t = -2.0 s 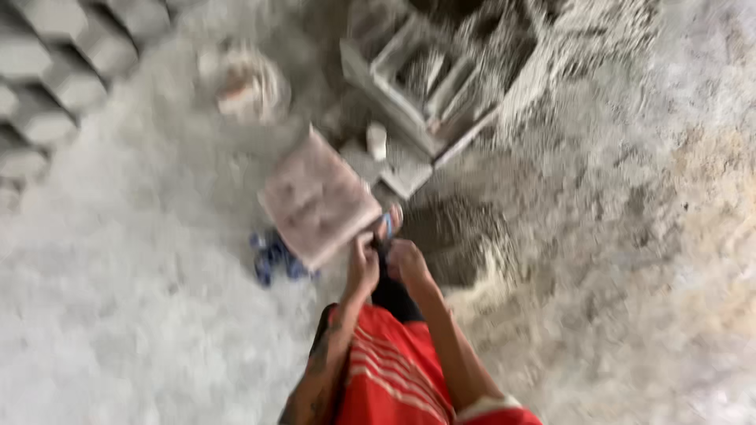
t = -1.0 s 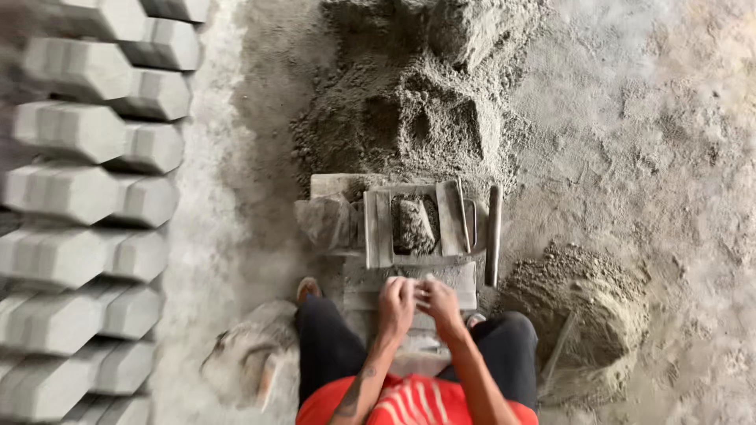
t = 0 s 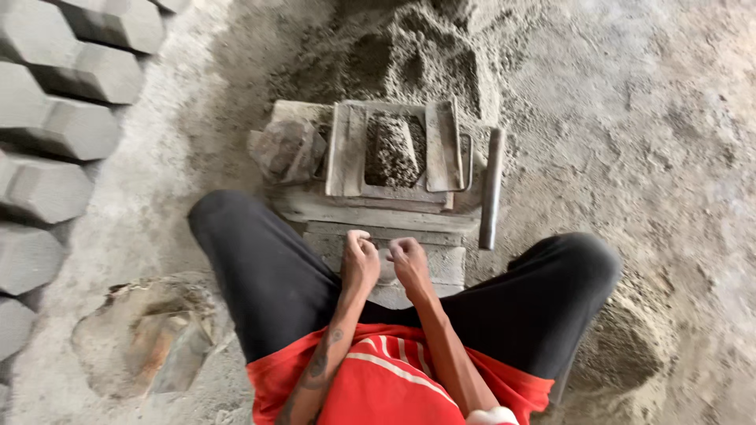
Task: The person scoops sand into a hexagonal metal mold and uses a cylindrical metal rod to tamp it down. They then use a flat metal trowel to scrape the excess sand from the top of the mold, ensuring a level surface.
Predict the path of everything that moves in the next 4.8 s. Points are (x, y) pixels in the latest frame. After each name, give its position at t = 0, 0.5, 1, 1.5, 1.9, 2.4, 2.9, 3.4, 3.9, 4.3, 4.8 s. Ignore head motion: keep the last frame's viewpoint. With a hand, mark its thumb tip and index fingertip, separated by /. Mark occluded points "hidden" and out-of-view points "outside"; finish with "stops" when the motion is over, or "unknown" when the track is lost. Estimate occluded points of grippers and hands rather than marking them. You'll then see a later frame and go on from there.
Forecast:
flat scooping paddle: (346, 150) (346, 150) (366, 115) (336, 122) (382, 117) (389, 116) (392, 121) (374, 46) (380, 82) (375, 52) (363, 79)
flat scooping paddle: (443, 145) (443, 145) (444, 131) (397, 121) (413, 130) (412, 185) (441, 100) (445, 68) (435, 104) (438, 98) (435, 75)
left hand: (361, 242)/(366, 235) (356, 181)/(339, 185) (362, 138)/(352, 140) (334, 155)/(330, 136) (376, 146)/(374, 126) (368, 129)/(383, 115) (377, 145)/(376, 128) (356, 70)/(359, 57) (369, 97)/(369, 95) (359, 62)/(364, 63) (360, 101)/(356, 93)
right hand: (394, 241)/(390, 242) (427, 200)/(423, 196) (445, 153)/(459, 150) (431, 127)/(418, 125) (430, 161)/(429, 148) (439, 161)/(434, 170) (461, 115)/(453, 116) (467, 79)/(460, 56) (434, 96)/(421, 92) (436, 87)/(430, 88) (452, 88)/(451, 78)

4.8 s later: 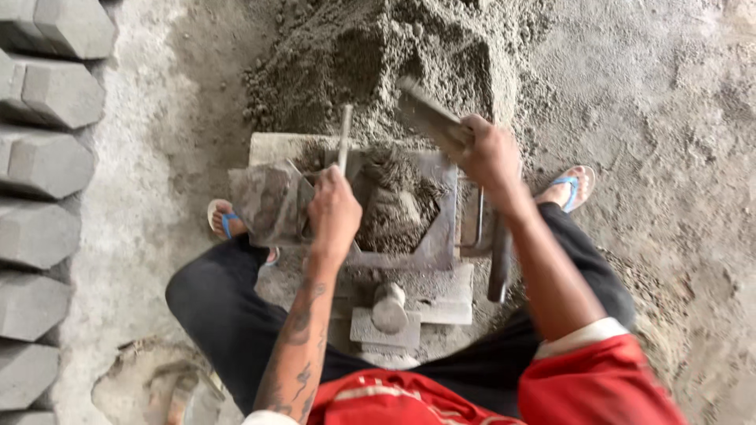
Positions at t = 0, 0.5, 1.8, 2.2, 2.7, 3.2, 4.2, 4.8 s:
flat scooping paddle: (344, 148) (313, 201) (330, 193) (369, 185) (388, 169) (345, 185) (351, 164) (328, 179)
flat scooping paddle: (435, 120) (389, 171) (385, 189) (404, 201) (395, 267) (441, 177) (443, 207) (437, 167)
left hand: (342, 191)/(337, 173) (321, 248)/(314, 228) (339, 240)/(327, 215) (380, 229)/(369, 208) (370, 212)/(377, 191) (350, 229)/(342, 208) (340, 216)/(341, 184) (330, 228)/(324, 203)
right hand: (456, 146)/(455, 131) (423, 177)/(409, 169) (421, 196)/(408, 190) (417, 239)/(420, 221) (427, 232)/(434, 244) (463, 205)/(454, 202) (475, 229)/(472, 224) (464, 186)/(461, 189)

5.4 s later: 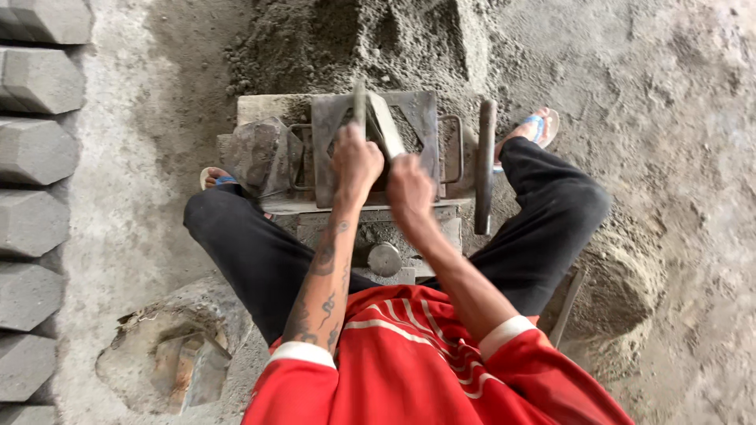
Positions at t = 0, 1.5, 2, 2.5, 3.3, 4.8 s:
flat scooping paddle: (359, 116) (338, 66) (343, 67) (334, 72) stops
flat scooping paddle: (386, 130) (417, 51) (408, 61) (412, 70) stops
hexagonal press plate with handle: (184, 371) (184, 371) (184, 371) (184, 371) (158, 379) (382, 134)
left hand: (372, 141)/(362, 120) (325, 65)/(329, 60) (338, 60)/(335, 49) (308, 148)/(309, 141) (175, 392)/(145, 392) (379, 148)/(385, 124)
right hand: (403, 177)/(399, 169) (446, 49)/(440, 53) (421, 58)/(424, 44) (375, 123)/(373, 117) (176, 372)/(150, 372) (406, 109)/(411, 130)

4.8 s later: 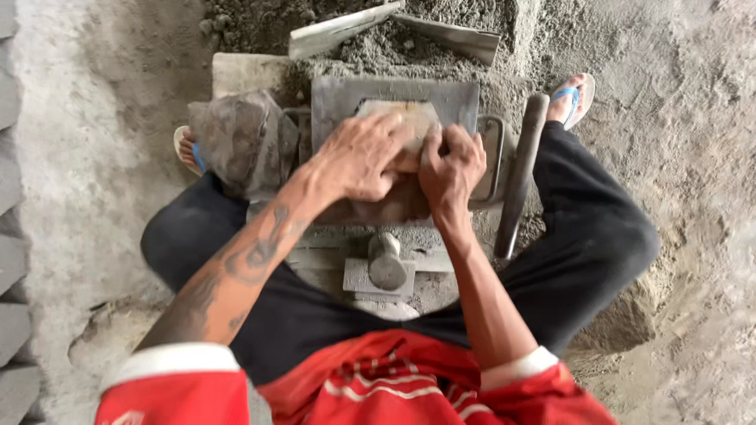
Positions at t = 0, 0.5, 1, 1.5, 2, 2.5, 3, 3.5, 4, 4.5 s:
cylindrical metal rod: (521, 175) (521, 175) (521, 175) (521, 175) (525, 181) (483, 222) (433, 224) (471, 255) (417, 212) (404, 219)
left hand: (394, 176)/(404, 145) (395, 170)/(394, 154) (383, 178)/(396, 151) (397, 173)/(390, 155) (403, 189)/(393, 164) (381, 180)/(387, 158) (363, 204)/(350, 123) (358, 208)/(352, 128) (364, 212)/(350, 130) (364, 209)/(349, 130)
right hand: (435, 126)/(437, 153) (430, 136)/(427, 156) (433, 130)/(435, 151) (434, 139)/(437, 165) (493, 219)/(532, 219) (457, 258)/(460, 273) (425, 260)/(390, 293) (471, 270)/(427, 302) (417, 219)/(409, 257) (407, 223)/(392, 256)

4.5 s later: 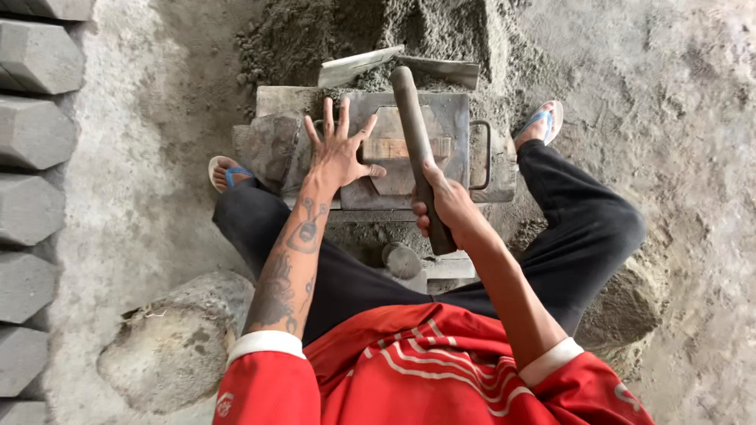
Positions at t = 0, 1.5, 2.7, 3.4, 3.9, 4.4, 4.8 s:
cylindrical metal rod: (423, 159) (440, 171) (408, 168) (467, 177) (473, 173) (468, 183) (468, 183)
left hand: (388, 175)/(374, 114) (390, 164)/(375, 113) (387, 174)/(373, 116) (413, 165)/(385, 111) (425, 165)/(404, 116) (394, 165)/(395, 140) (376, 138)/(379, 122)
right hand: (426, 159)/(415, 195) (444, 175)/(436, 205) (411, 173)/(405, 204) (477, 180)/(462, 211) (477, 182)/(464, 204) (443, 164)/(451, 134) (432, 147)/(436, 121)

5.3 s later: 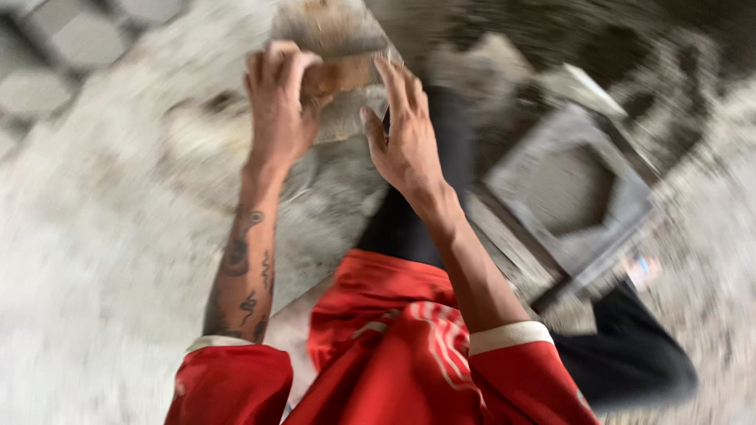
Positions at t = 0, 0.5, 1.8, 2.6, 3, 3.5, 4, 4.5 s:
hexagonal press plate with handle: (335, 73) (239, 172) hidden hidden hidden hidden hidden (221, 169)
left hand: (343, 85)/(316, 64) (241, 184)/(225, 172) outside outside/(564, 407) (577, 420)/(568, 415) outside outside/(587, 421) outside
right hand: (366, 110)/(378, 60) (250, 188)/(246, 151) outside outside outside outside outside outside

